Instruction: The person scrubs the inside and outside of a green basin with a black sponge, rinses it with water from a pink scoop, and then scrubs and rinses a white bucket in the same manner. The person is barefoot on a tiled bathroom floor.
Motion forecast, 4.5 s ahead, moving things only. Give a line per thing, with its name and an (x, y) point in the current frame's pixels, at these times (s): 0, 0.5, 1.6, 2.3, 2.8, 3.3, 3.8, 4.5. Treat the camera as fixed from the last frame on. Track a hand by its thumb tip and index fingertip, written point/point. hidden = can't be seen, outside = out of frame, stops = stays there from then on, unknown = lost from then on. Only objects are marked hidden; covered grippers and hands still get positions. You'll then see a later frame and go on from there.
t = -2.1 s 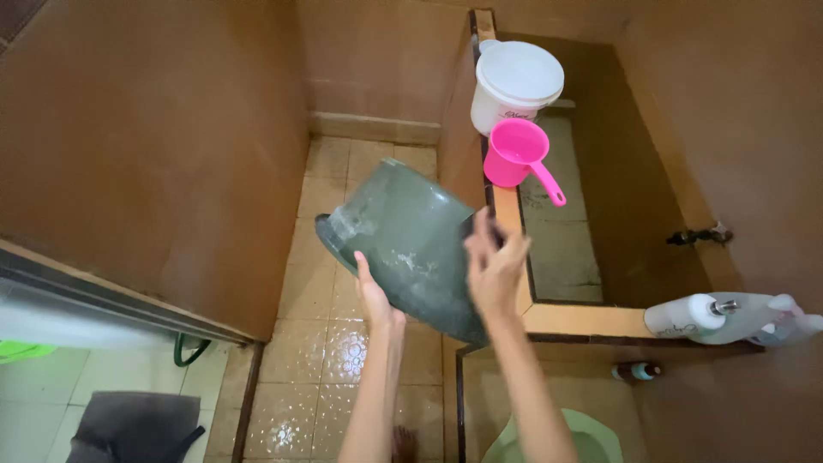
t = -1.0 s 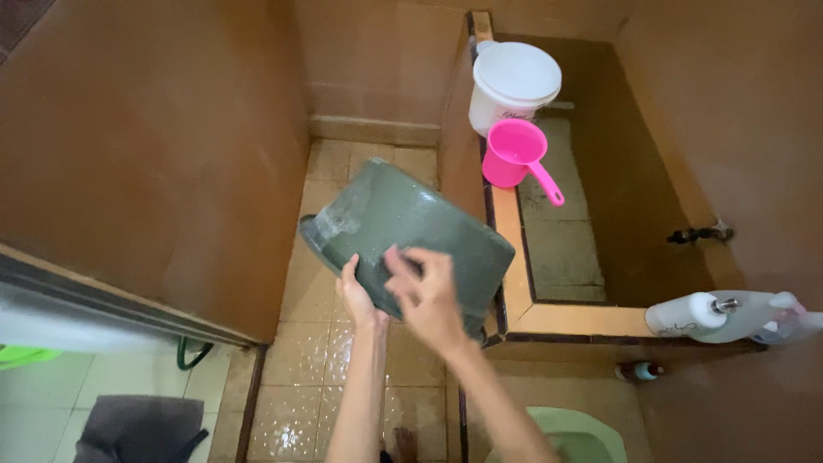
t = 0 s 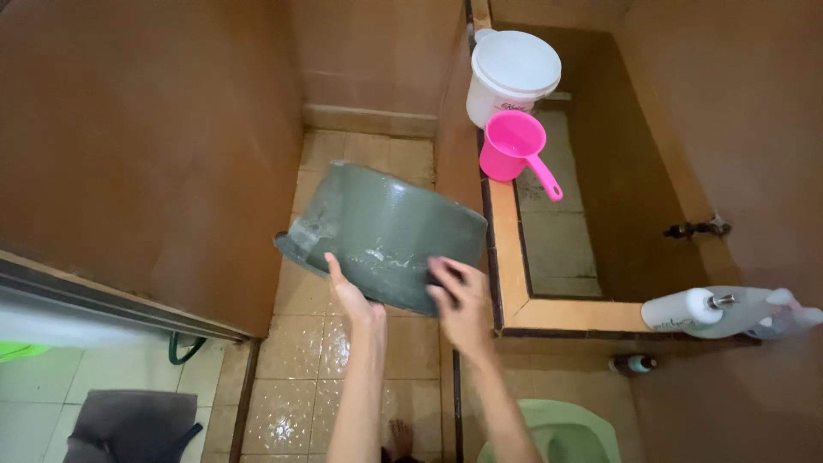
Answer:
green plastic basin: (386, 238) (390, 241) (414, 264) (409, 261) (412, 260) (394, 260) (380, 268) (405, 237)
black sponge: (440, 278) (433, 295) (377, 178) (379, 185) (398, 165) (422, 204) (418, 206) (380, 279)
left hand: (325, 257)/(344, 244) (338, 252)/(359, 243) (382, 264)/(390, 256) (382, 266)/(390, 257) (385, 270)/(392, 262) (428, 288)/(419, 262) (375, 283)/(394, 234) (351, 245)/(347, 226)
right hand: (429, 287)/(431, 262) (425, 307)/(428, 281) (381, 194)/(374, 169) (383, 198)/(375, 176) (397, 170)/(392, 150) (396, 232)/(430, 191) (407, 246)/(426, 191) (381, 299)/(377, 263)

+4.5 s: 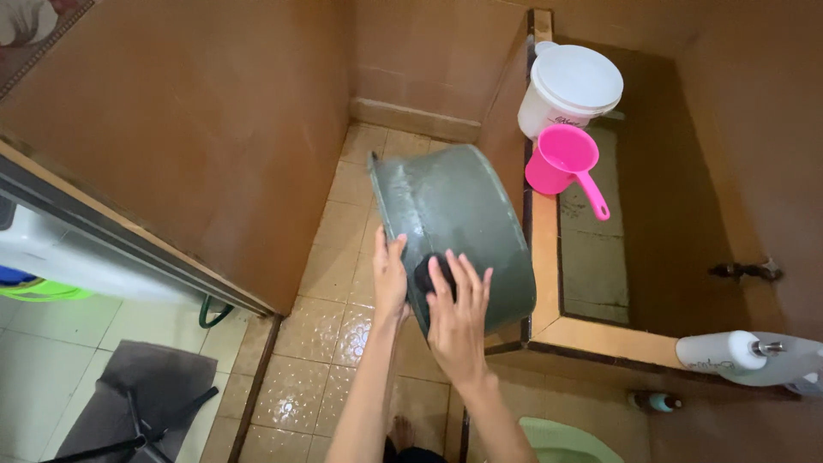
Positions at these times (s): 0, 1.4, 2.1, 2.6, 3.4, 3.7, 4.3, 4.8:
green plastic basin: (454, 238) (458, 262) (459, 269) (450, 262) (453, 275) (454, 282) (447, 278) (461, 241)
black sponge: (432, 274) (478, 186) (493, 201) (464, 300) (462, 224) (476, 182) (480, 226) (462, 283)
left hand: (401, 238)/(398, 219) (428, 270)/(416, 229) (425, 275)/(416, 232) (423, 271)/(411, 237) (437, 277)/(429, 244) (470, 303)/(458, 259) (402, 213)/(422, 206) (423, 237)/(421, 225)
right hand: (430, 294)/(432, 258) (476, 200)/(475, 175) (497, 212)/(498, 190) (457, 322)/(456, 296) (465, 237)/(467, 211) (454, 183)/(484, 170) (469, 268)/(493, 211) (456, 307)/(473, 269)

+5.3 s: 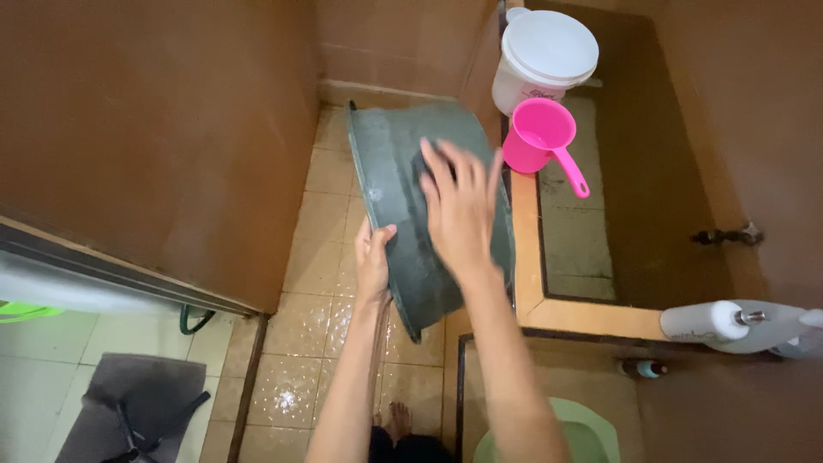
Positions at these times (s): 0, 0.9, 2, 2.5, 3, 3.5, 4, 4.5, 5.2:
green plastic basin: (432, 212) (446, 252) (418, 268) (418, 258) (423, 252) (441, 257) (428, 269) (375, 290) (423, 221)
black sponge: (428, 165) (436, 242) (404, 303) (382, 284) (437, 180) (437, 255) (429, 181) (430, 256) (390, 167)
left hand: (392, 229)/(393, 209) (401, 261)/(405, 239) (361, 266)/(378, 262) (356, 262)/(371, 259) (368, 264)/(383, 255) (397, 277)/(403, 256) (461, 316)/(455, 270) (372, 188)/(373, 185) (381, 229)/(383, 205)
right hand: (425, 183)/(426, 148) (428, 265)/(427, 230) (396, 320)/(385, 297) (377, 307)/(361, 279) (434, 192)/(425, 163) (428, 271)/(424, 242) (420, 226)/(437, 161) (422, 298)/(431, 235) (397, 179)/(389, 142)

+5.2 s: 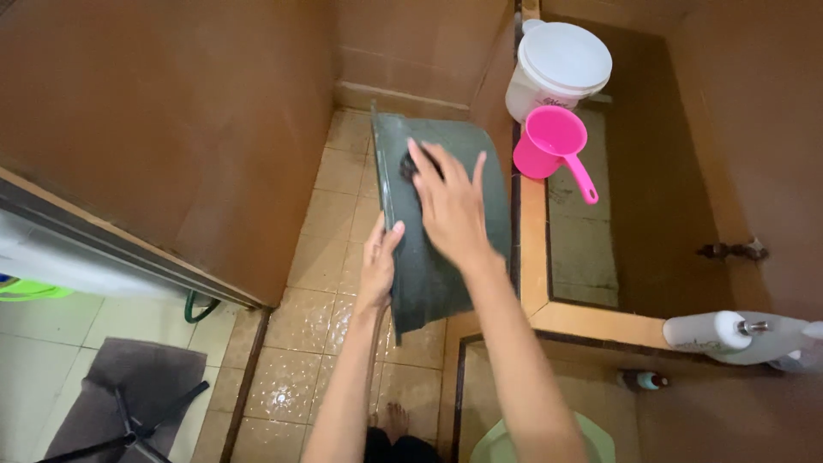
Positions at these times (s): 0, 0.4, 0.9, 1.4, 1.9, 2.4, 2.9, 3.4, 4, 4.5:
green plastic basin: (440, 221) (438, 244) (458, 263) (463, 245) (461, 259) (425, 265) (426, 281) (446, 243) (457, 265) (466, 281)
black sponge: (414, 166) (423, 287) (422, 209) (456, 219) (440, 163) (469, 176) (438, 254) (484, 185) (434, 218) (447, 184)
left hand: (399, 226)/(401, 204) (389, 237)/(397, 224) (402, 247)/(409, 231) (425, 264)/(413, 232) (423, 286)/(413, 245) (472, 321)/(466, 265) (406, 213)/(411, 215) (409, 246)/(412, 232) (420, 264)/(423, 242) (429, 278)/(429, 255)
right hand: (420, 178)/(414, 142) (417, 304)/(411, 277) (427, 222)/(420, 193) (461, 228)/(458, 201) (434, 172)/(444, 144) (455, 212)/(482, 161) (430, 298)/(443, 234) (471, 202)/(483, 166) (442, 232)/(444, 199) (453, 192)/(448, 163)

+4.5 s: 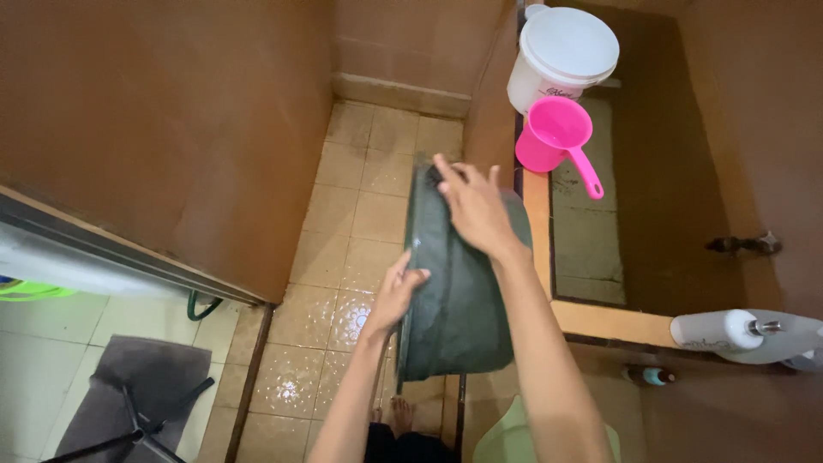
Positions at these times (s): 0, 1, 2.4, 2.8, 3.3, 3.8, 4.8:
green plastic basin: (462, 275) (421, 243) (417, 273) (418, 248) (428, 243) (427, 244) (393, 248)
black sponge: (440, 176) (470, 267) (534, 307) stops
pink water scoop: (554, 134) (554, 134) (554, 134) (554, 134) (587, 152) (601, 226) (484, 152)
left hand: (424, 272)/(424, 249) (381, 249)/(383, 228) (406, 255)/(406, 245) (412, 233)/(403, 217) (410, 225)/(398, 213) (416, 228)/(412, 216) (380, 218)/(365, 212)
right hand: (446, 184)/(441, 154) (463, 283)/(470, 255) (549, 262)/(573, 247) (560, 189)/(589, 180) (570, 218)/(566, 220) (554, 277)/(560, 285) (493, 239)/(493, 251)

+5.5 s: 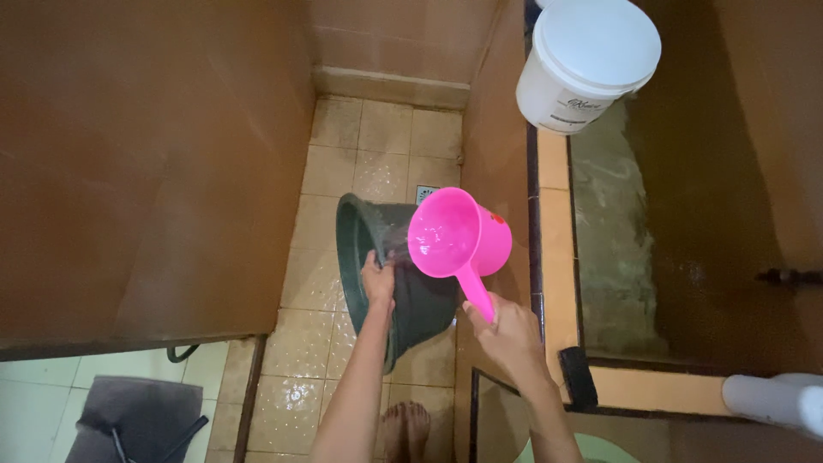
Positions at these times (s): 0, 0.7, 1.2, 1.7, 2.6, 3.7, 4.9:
green plastic basin: (396, 277) (389, 271) (393, 301) (422, 284) (404, 272) (414, 309) (409, 318)
pink water scoop: (458, 235) (481, 220) (475, 232) (469, 238) (665, 233) (649, 270) (495, 256)
left hand: (394, 253)/(385, 248) (412, 255)/(416, 249) (409, 265)/(404, 258) (392, 245)/(386, 255) (346, 272)/(364, 273) (422, 291)/(421, 278) (411, 274)/(404, 268)
right hand: (469, 305)/(475, 308) (486, 290)/(495, 290) (477, 302)/(488, 301) (470, 318)/(481, 318) (609, 313)/(621, 319) (627, 317)/(621, 327) (498, 325)/(506, 320)

